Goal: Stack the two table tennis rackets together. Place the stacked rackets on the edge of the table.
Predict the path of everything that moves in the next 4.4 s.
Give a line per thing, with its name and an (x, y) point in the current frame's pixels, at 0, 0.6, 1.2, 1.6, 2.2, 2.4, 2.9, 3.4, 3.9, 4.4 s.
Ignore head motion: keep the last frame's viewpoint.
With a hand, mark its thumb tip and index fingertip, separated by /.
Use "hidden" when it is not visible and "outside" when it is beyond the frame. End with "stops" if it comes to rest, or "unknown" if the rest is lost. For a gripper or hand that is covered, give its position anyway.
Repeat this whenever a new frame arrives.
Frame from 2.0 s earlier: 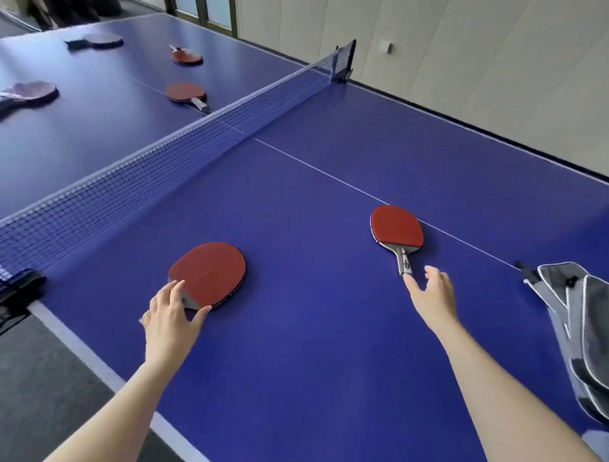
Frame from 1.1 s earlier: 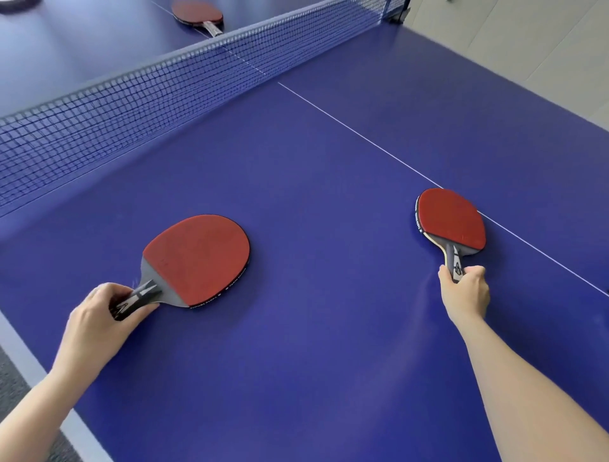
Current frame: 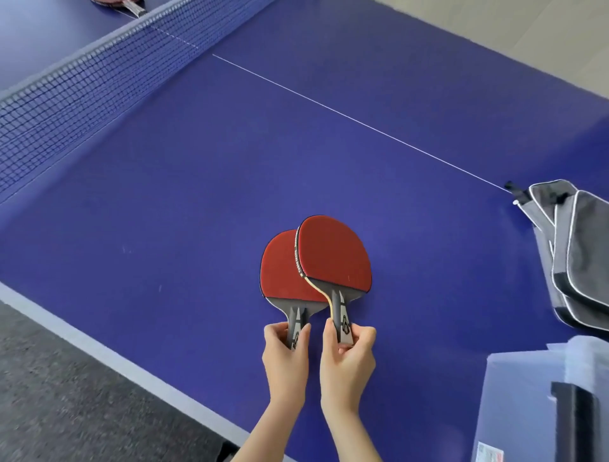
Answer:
red table tennis racket: (283, 274) (269, 279) (268, 280) (262, 279) (153, 249) (94, 229) (30, 209) (37, 213) (63, 219) hidden
red table tennis racket: (334, 264) (311, 276) (309, 279) (302, 278) (180, 241) (105, 218) (6, 190) (1, 189) outside outside
left hand: (304, 325)/(293, 327) (297, 318)/(302, 335) (311, 324)/(306, 324) (299, 319)/(293, 322) (181, 292)/(179, 295) (109, 271)/(108, 273) (34, 248)/(36, 252) (39, 253)/(36, 250) (29, 253)/(23, 234) (102, 224)/(109, 174)
right hand: (329, 321)/(344, 332) (296, 335)/(313, 346) (320, 347)/(332, 331) (328, 276)/(333, 273) (228, 242)/(246, 239) (171, 231)/(194, 230) (98, 216)/(117, 221) (100, 219)/(124, 226) (94, 221)/(132, 216) (144, 224)/(184, 197)

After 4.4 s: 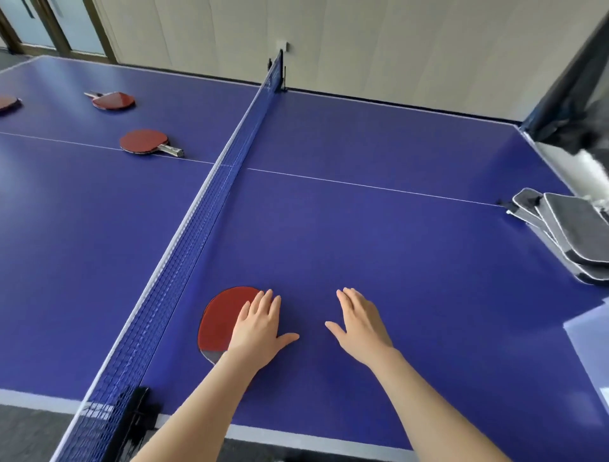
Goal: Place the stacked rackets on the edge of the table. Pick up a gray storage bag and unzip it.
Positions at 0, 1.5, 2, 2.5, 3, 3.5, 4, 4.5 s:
gray zippered storage bag: (578, 227) (578, 227) (578, 227) (578, 227) (578, 227) (577, 235) (587, 228) outside
left hand: (299, 327)/(277, 287) outside outside outside (600, 231)/(557, 219) (576, 229)/(538, 224) (589, 227)/(558, 217) outside/(591, 215)
right hand: (327, 316)/(341, 285) outside outside outside outside (606, 233)/(608, 228) outside outside

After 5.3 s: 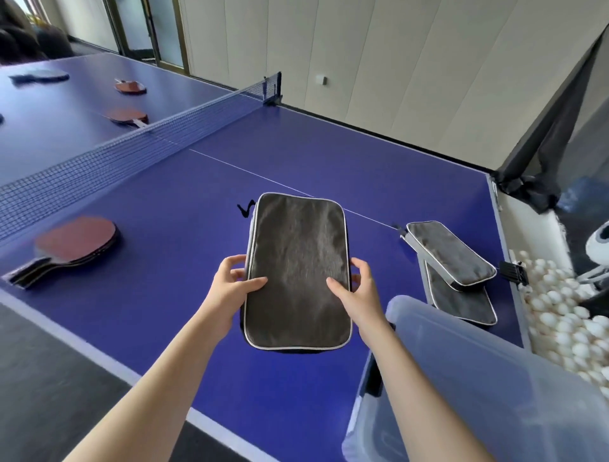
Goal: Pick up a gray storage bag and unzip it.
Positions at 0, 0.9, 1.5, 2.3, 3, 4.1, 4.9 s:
gray zippered storage bag: (297, 271) (192, 274) (216, 261) (193, 241) (187, 236) (192, 229) (189, 253)
left hand: (261, 282)/(249, 262) (180, 269)/(177, 248) (210, 256)/(220, 240) (175, 225)/(177, 210) (162, 212)/(168, 209) (173, 229)/(169, 237) (163, 238)/(167, 238)
right hand: (324, 279)/(343, 260) (245, 228)/(247, 221) (257, 230)/(254, 230) (272, 241)/(269, 235) (238, 260)/(234, 259) (164, 287)/(164, 283) (225, 266)/(212, 261)

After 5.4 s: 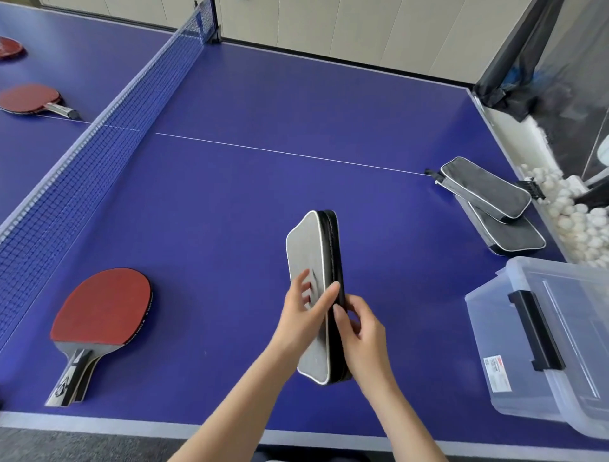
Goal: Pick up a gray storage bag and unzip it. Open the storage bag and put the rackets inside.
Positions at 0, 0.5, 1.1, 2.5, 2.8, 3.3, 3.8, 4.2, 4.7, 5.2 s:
red table tennis racket: (98, 316) (98, 316) (98, 316) (98, 316) (98, 316) (98, 316) (100, 316) (93, 317) (139, 305) (283, 309)
gray zippered storage bag: (316, 293) (314, 296) (305, 323) (306, 328) stops
left hand: (337, 285)/(313, 267) (278, 280)/(270, 263) (222, 317)/(219, 300) (205, 350)/(174, 343) (153, 346)/(125, 336) (58, 324)/(33, 316) (82, 325)/(71, 312) (81, 327)/(71, 314) (131, 310)/(123, 295) (271, 314)/(256, 299)
right hand: (335, 306)/(330, 301) (359, 303)/(352, 297) (389, 332)/(388, 335) (358, 321)/(367, 309) (302, 314)/(310, 301) (142, 329)/(166, 313) (127, 320)/(153, 305) (128, 319)/(152, 305) (178, 313)/(203, 300) (315, 321)/(328, 308)

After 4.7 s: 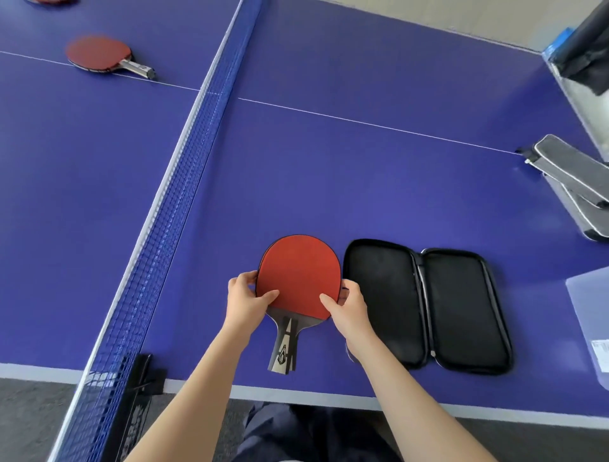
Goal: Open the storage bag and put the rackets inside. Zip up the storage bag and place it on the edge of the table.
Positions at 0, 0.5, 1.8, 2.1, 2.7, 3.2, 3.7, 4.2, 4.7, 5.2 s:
red table tennis racket: (298, 286) (438, 293) (510, 289) (522, 288) (557, 286) (557, 286) hidden hidden hidden hidden
gray zippered storage bag: (428, 307) (428, 307) (428, 307) (428, 307) (423, 307) (514, 308) (491, 304) (468, 311) (468, 309) (475, 310)
left hand: (275, 289)/(258, 273) (408, 296)/(386, 280) (451, 301)/(428, 290) (430, 293)/(403, 278) (361, 311)/(353, 306) (527, 336)/(501, 290) (490, 318)/(464, 290) (450, 297)/(412, 290) (465, 294)/(438, 294) (472, 295)/(446, 291)
right hand: (321, 292)/(336, 279) (451, 303)/(456, 291) (486, 295)/(488, 281) (492, 298)/(497, 287) (505, 316)/(507, 304) (516, 285)/(501, 279) (517, 300)/(519, 290) (503, 309)/(500, 302) (502, 309)/(498, 299) (508, 304)/(502, 293)

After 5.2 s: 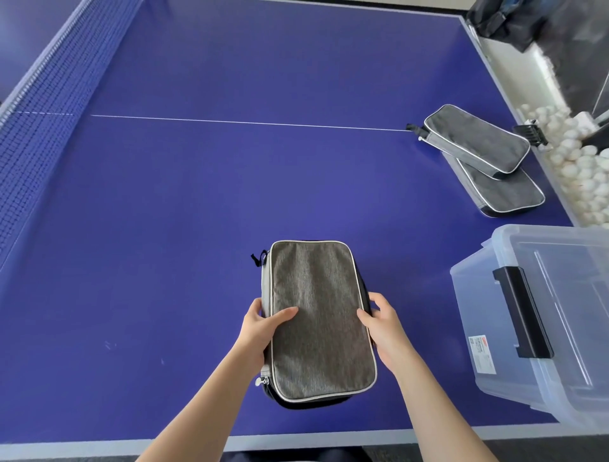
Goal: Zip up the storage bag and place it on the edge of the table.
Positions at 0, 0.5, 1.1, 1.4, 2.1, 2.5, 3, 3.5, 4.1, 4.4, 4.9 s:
gray zippered storage bag: (319, 321) (263, 282) (229, 239) (222, 239) (243, 247) (252, 257) (253, 295) (245, 321) (228, 317) (224, 317) (234, 321)
left hand: (298, 308)/(281, 304) (241, 279)/(225, 284) (221, 239)/(204, 260) (215, 237)/(197, 258) (222, 244)/(203, 244) (225, 258)/(209, 242) (218, 300)/(214, 263) (225, 323)/(223, 281) (229, 309)/(231, 273) (224, 309)/(229, 277) (241, 313)/(244, 282)
right hand: (359, 310)/(358, 297) (341, 307)/(349, 296) (255, 315)/(267, 323) (264, 318)/(267, 322) (341, 287)/(343, 296) (347, 271)/(350, 275) (337, 257)/(338, 257) (347, 239)/(347, 238) (321, 238)/(321, 235) (325, 242)/(325, 241) (314, 242)/(315, 241)

